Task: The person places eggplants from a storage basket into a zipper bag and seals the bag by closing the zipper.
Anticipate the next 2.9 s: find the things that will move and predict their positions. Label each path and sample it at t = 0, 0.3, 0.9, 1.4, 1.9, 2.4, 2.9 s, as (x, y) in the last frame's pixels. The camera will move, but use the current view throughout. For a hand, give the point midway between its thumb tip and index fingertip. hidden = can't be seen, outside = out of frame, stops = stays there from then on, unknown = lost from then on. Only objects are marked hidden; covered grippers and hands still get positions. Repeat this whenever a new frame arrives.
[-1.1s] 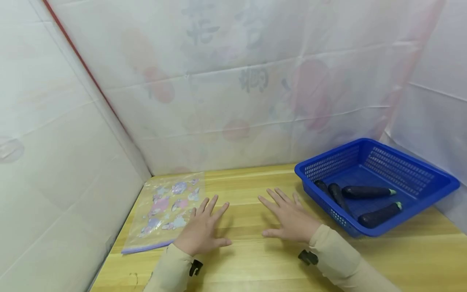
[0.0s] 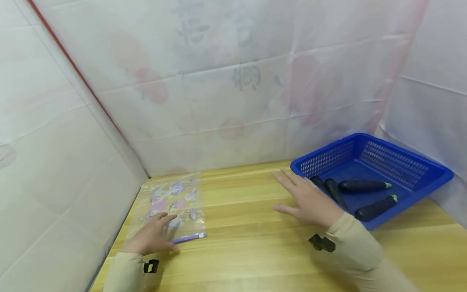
clear patterned zipper bag: (171, 209) (171, 209) (172, 210) (172, 209) (171, 207) (175, 211) (190, 222)
blue plastic basket: (368, 180) (368, 180) (368, 180) (368, 180) (368, 180) (368, 179) (379, 177)
left hand: (183, 233) (163, 245) (158, 248) (158, 244) (155, 244) (161, 249) (180, 254)
right hand: (281, 191) (304, 177) (332, 176) (329, 191) (328, 202) (329, 201) (329, 198)

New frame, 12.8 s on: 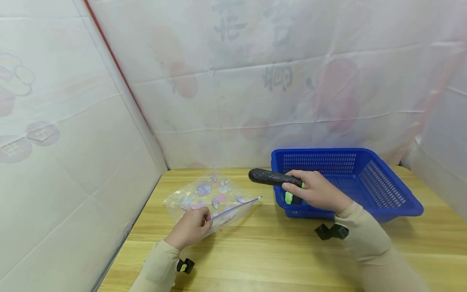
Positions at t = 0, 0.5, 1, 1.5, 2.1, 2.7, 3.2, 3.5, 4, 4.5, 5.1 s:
clear patterned zipper bag: hidden (211, 197) (214, 198) (214, 198) (221, 200) (222, 201) (223, 202) (223, 202) (220, 205) stops
dark eggplant with green stem: hidden (260, 192) (253, 207) (250, 214) (242, 222) (234, 226) (231, 225) (228, 223) (228, 219) (219, 213) (215, 205)

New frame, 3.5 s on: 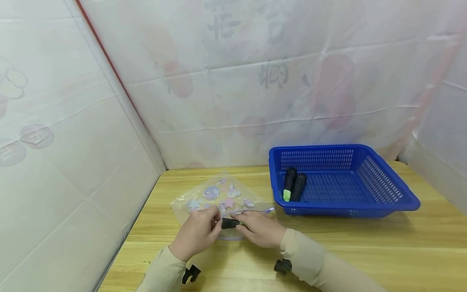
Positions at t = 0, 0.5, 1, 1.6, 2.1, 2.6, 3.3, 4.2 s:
clear patterned zipper bag: (221, 202) (218, 204) (216, 206) (215, 207) (214, 208) (215, 208) (217, 206) (218, 204)
dark eggplant with green stem: (226, 223) (226, 219) (217, 213) (213, 205) (216, 199) (217, 195) (220, 192) (220, 191)
left hand: (226, 224) (230, 225) (232, 224) (234, 226) (235, 227) (236, 229) (234, 228) (226, 224)
right hand: (239, 222) (243, 226) (239, 225) (240, 223) (237, 217) (232, 203) (239, 213) (231, 216)

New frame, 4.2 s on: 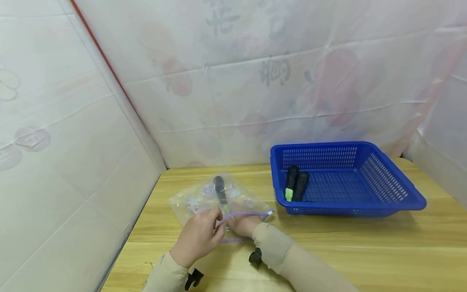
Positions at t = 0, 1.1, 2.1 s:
left hand: (228, 225) (218, 221) (221, 219)
right hand: (233, 216) (226, 224) (248, 209)

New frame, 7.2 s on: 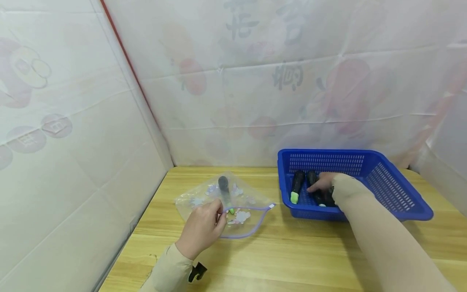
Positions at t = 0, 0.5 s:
dark eggplant with green stem: (316, 188) (313, 178)
right hand: (323, 187) (318, 175)

